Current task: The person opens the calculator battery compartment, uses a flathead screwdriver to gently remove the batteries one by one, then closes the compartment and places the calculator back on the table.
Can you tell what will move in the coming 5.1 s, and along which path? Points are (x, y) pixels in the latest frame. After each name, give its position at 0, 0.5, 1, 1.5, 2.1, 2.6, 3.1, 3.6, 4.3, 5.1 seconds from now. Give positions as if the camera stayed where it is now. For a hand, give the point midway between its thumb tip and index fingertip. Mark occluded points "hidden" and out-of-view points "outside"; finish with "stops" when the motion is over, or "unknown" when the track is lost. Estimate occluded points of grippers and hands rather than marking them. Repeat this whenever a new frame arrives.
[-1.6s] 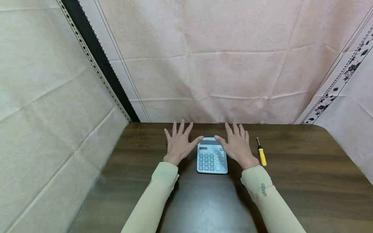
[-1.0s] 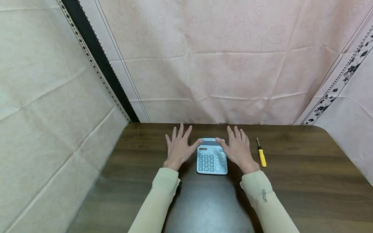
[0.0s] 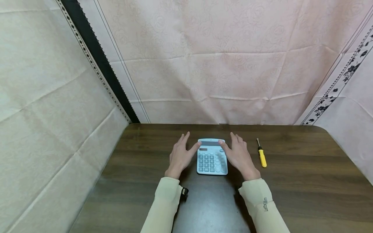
light blue calculator: (212, 157) (212, 157) (212, 157) (212, 157) (212, 157) (211, 157) (211, 155) (211, 151) (211, 149) (212, 148)
left hand: (193, 137) (192, 139) (192, 141) (194, 143) (197, 145) (194, 150) (197, 149) (196, 146) (195, 141) (194, 138)
right hand: (225, 137) (225, 141) (225, 144) (225, 145) (223, 150) (224, 150) (224, 149) (225, 146) (226, 143) (227, 141)

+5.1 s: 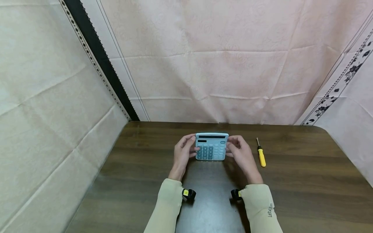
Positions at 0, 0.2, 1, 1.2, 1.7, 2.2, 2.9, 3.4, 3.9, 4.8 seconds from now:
light blue calculator: (211, 147) (211, 147) (212, 147) (212, 147) (213, 152) (212, 156) stops
left hand: (193, 136) (194, 136) (195, 136) (195, 137) (197, 142) (199, 146) (199, 148) stops
right hand: (227, 140) (227, 139) (228, 138) (228, 138) (224, 142) (223, 148) (222, 150) stops

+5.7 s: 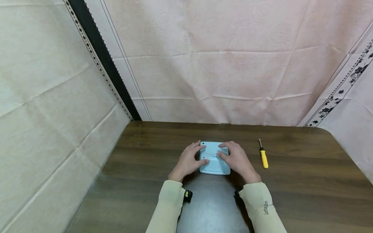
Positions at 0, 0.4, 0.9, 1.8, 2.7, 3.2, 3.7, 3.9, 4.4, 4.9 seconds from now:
light blue battery cover: (214, 159) (212, 160) (212, 160) (212, 159) (212, 159) (213, 159) (214, 159) (215, 158) (223, 155) (232, 156)
right hand: (217, 150) (214, 157) (213, 159) (213, 159) (213, 158) (213, 158) (213, 156) (215, 154) (223, 152) (232, 152)

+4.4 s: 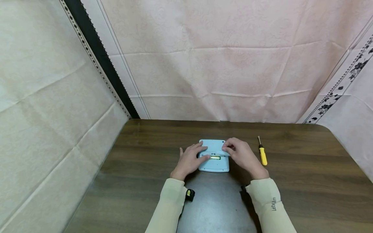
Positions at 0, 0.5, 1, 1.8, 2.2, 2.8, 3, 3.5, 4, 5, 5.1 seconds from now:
light blue battery cover: (222, 153) (231, 153) (238, 155) (240, 158) stops
right hand: (222, 149) (231, 150) (237, 151) (239, 154) (238, 155) (238, 152) (243, 149) (257, 146) (259, 157) stops

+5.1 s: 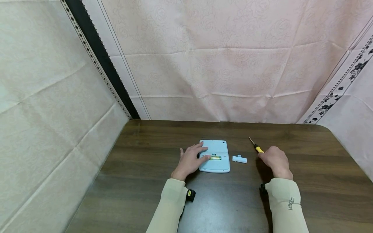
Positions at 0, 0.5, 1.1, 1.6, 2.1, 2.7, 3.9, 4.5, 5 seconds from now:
yellow-handled screwdriver: (258, 150) (261, 145) (263, 141) (264, 140) (264, 140) (262, 138) (244, 138) (235, 141) (230, 144)
right hand: (262, 158) (265, 151) (266, 141) (267, 135) (269, 133) (266, 131) (247, 129) (237, 134) (232, 136)

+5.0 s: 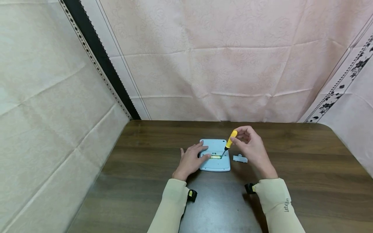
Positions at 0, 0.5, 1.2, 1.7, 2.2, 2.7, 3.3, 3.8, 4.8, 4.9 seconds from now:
right hand: (232, 136) (233, 136) (238, 135) (241, 135) (240, 135) (230, 137) (223, 139) (227, 137) (238, 134) (239, 135)

